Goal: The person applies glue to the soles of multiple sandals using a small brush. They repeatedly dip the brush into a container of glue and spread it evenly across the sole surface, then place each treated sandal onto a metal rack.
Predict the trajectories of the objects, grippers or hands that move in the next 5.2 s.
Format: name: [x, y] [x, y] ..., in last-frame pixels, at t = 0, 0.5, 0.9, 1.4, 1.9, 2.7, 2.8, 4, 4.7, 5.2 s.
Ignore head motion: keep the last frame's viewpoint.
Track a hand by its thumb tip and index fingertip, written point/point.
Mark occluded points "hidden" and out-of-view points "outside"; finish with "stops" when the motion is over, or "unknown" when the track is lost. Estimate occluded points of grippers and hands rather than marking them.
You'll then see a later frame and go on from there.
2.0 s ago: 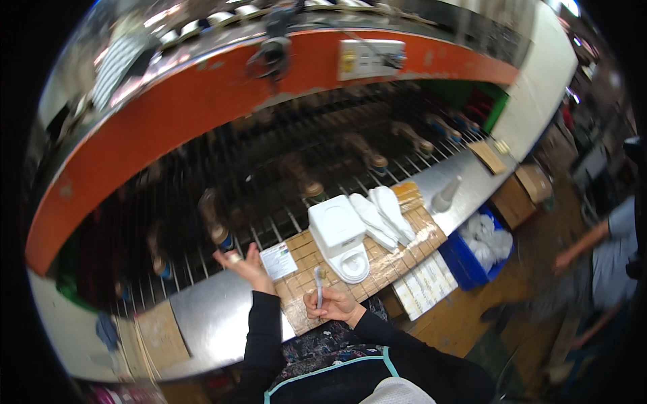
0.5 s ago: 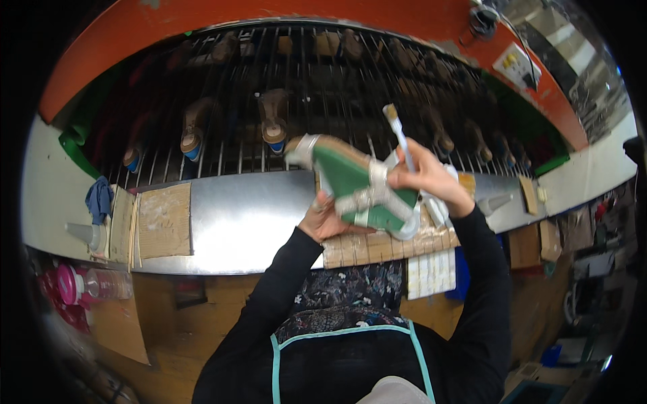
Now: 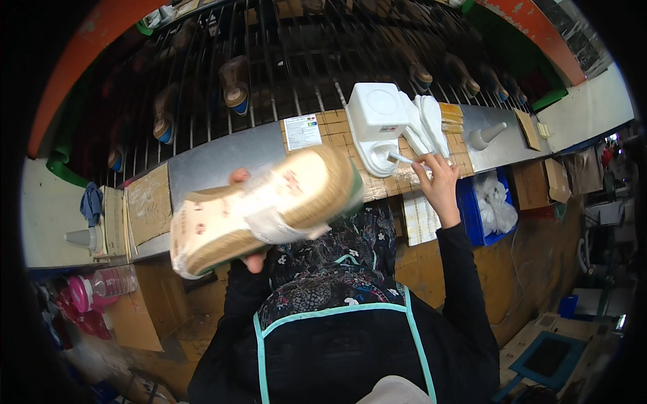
small white glue brush: [406, 160] [398, 154] [397, 151] [397, 154] [398, 168] [339, 141] [339, 139] [347, 136] [354, 188] [344, 145]
cork-soled sandal on green last: [265, 210] [243, 208] [236, 199] [233, 192] [267, 193] [315, 183] [315, 182] [311, 179] [302, 167] [305, 174]
left hand: [250, 274]/[227, 169] [263, 262]/[197, 166] [232, 202]/[192, 173] [225, 184]/[199, 171] [267, 175]/[249, 155] [313, 177]/[299, 171] [314, 177]/[300, 171] [316, 175]/[300, 166] [303, 161]/[289, 152] [308, 167]/[294, 161]
right hand: [414, 165]/[418, 164] [401, 157]/[406, 156] [399, 154]/[403, 153] [400, 157]/[405, 156] [404, 166]/[405, 169] [348, 155]/[351, 140] [348, 152]/[351, 137] [355, 144]/[355, 129] [359, 189]/[357, 175] [356, 158]/[358, 141]

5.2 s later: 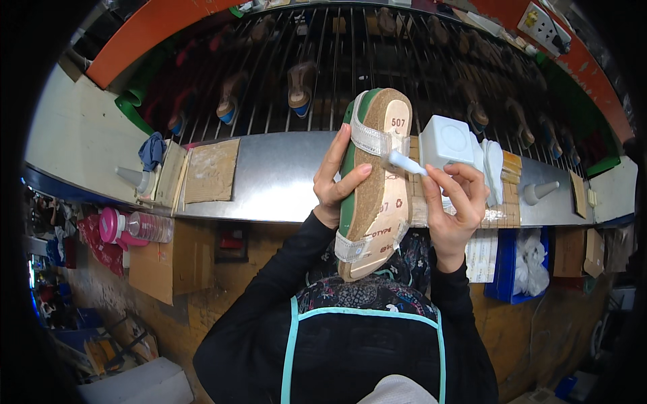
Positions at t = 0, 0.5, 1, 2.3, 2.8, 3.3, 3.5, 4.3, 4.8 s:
small white glue brush: [416, 168] [416, 167] [411, 198] [414, 224] [413, 210] [408, 204] [407, 230] [406, 226] [396, 226]
cork-soled sandal on green last: [375, 184] [376, 183] [375, 175] [372, 173] [369, 178] [371, 172] [366, 170] [368, 169] [362, 171]
left hand: [378, 179]/[369, 169] [380, 179]/[371, 168] [379, 169]/[370, 155] [377, 169]/[371, 144] [375, 175]/[373, 148] [372, 169]/[368, 142] [369, 166]/[363, 138] [364, 156]/[356, 129] [375, 166]/[355, 130]
right hand: [423, 182]/[429, 167] [421, 178]/[425, 165] [412, 205]/[417, 192] [417, 228]/[417, 218] [417, 217]/[418, 207] [411, 211]/[413, 201] [408, 232]/[409, 222] [404, 232]/[412, 222] [400, 230]/[406, 219]

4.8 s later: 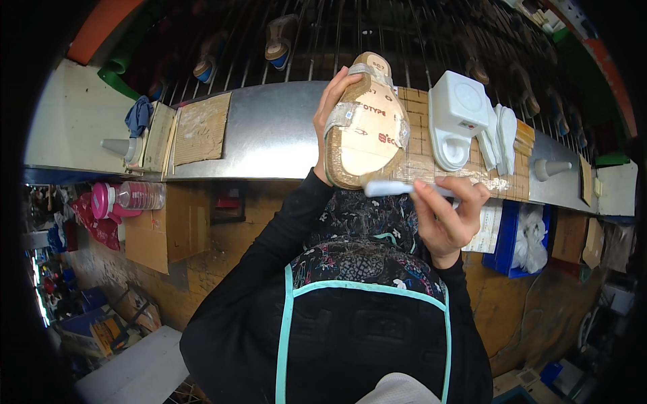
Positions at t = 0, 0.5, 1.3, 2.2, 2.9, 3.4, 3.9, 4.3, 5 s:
small white glue brush: [404, 188] [409, 181] [407, 187] [383, 175] [395, 185] [469, 166] [468, 156] [466, 164] [399, 137]
cork-soled sandal on green last: [366, 124] [362, 133] [362, 141] [357, 126] [353, 128] [319, 126] [323, 158] [330, 148] [372, 151]
left hand: [382, 119]/[360, 78] [386, 138]/[366, 83] [383, 149]/[372, 91] [371, 118]/[341, 80] [372, 124]/[346, 83] [254, 127]/[285, 91] [276, 130]/[343, 125] [289, 117]/[348, 116] [350, 134]/[371, 129]
right hand: [408, 193]/[417, 182] [405, 187]/[416, 174] [403, 193]/[414, 180] [390, 187]/[394, 171] [398, 196]/[404, 184] [474, 175]/[476, 173] [468, 160]/[469, 158] [470, 165]/[471, 167] [403, 148]/[408, 135]

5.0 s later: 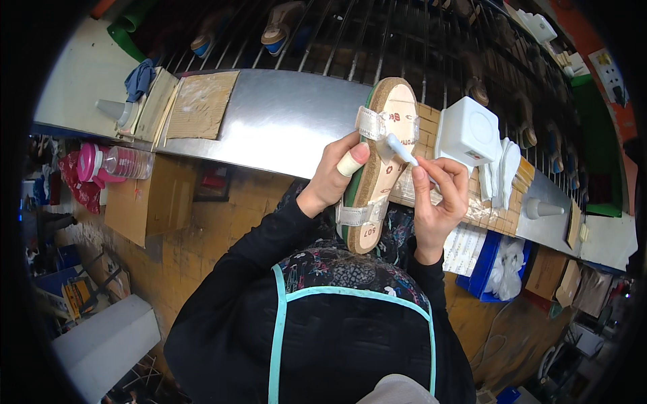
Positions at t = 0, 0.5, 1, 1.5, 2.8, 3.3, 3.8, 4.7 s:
small white glue brush: [409, 158] [411, 132] [414, 147] [416, 159] [410, 155] [385, 190] [388, 195] [379, 222]
cork-soled sandal on green last: [378, 165] [373, 164] [379, 164] [385, 160] [375, 141] [345, 126] [344, 124] [368, 135]
left hand: [362, 145]/[380, 141] [362, 153]/[370, 148] [365, 129]/[387, 138] [375, 107]/[401, 120] [349, 86]/[387, 91] [311, 95]/[349, 96] [308, 88]/[350, 87] [343, 77]/[383, 85]
right hand: [411, 169]/[419, 158] [415, 147]/[423, 135] [419, 157]/[424, 145] [421, 168]/[428, 158] [415, 167]/[421, 156] [391, 201]/[397, 192] [387, 206]/[397, 196] [383, 222]/[391, 212]

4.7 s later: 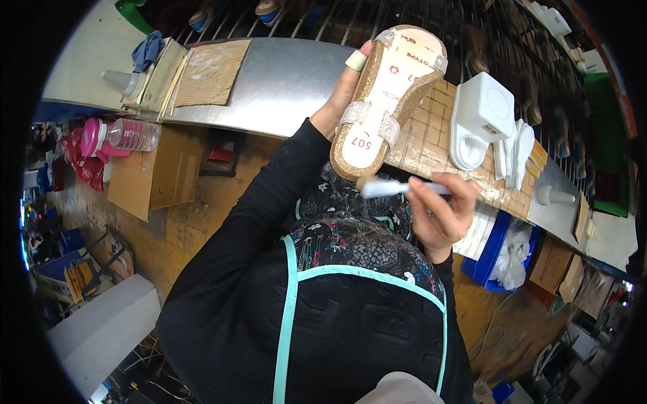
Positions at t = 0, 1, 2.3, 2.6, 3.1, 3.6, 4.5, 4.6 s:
small white glue brush: [398, 188] [398, 185] [391, 177] [406, 182] [399, 174] [398, 180] [419, 134] [420, 132]
cork-soled sandal on green last: [386, 101] [402, 129] [386, 110] [376, 111] [379, 123] [384, 125] [379, 130] [380, 129]
left hand: [363, 41]/[402, 54] [384, 73]/[422, 92] [363, 54]/[399, 65] [350, 55]/[389, 65] [358, 75]/[392, 81] [364, 80]/[395, 85] [367, 77]/[401, 90] [368, 78]/[401, 92]
right hand: [402, 189]/[412, 177] [397, 189]/[407, 178] [398, 185]/[406, 175] [404, 193]/[414, 183] [401, 185]/[408, 175] [402, 189]/[409, 180] [422, 143]/[431, 132] [424, 140]/[433, 129]

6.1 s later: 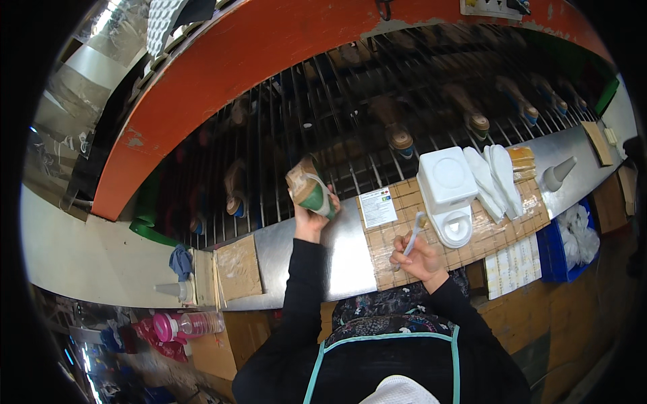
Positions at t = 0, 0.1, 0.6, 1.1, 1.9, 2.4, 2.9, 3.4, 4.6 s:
small white glue brush: [410, 241] [413, 239] [410, 241] [480, 179] [470, 235] [465, 227] [497, 235] [435, 103] [366, 175]
cork-soled sandal on green last: [310, 189] [301, 181] [291, 164] stops
cork-soled sandal on green last: [466, 111] [466, 111] [466, 111] [466, 111] [466, 111] [466, 111] [466, 111] hidden [364, 195]
left hand: [299, 186]/[326, 184] [286, 178]/[314, 175] [269, 187]/[281, 176] [374, 198]/[363, 179] [380, 202]/[372, 181] [377, 200]/[369, 182] [377, 202]/[370, 183] [372, 192]/[367, 179] [322, 210]/[356, 185]
right hand: [416, 239]/[407, 242] [416, 238]/[407, 243] [414, 236]/[403, 242] [454, 196]/[476, 183] [477, 245]/[479, 244] [472, 231]/[474, 230] [502, 241]/[503, 236] [429, 121]/[440, 131] [350, 218]/[375, 196]

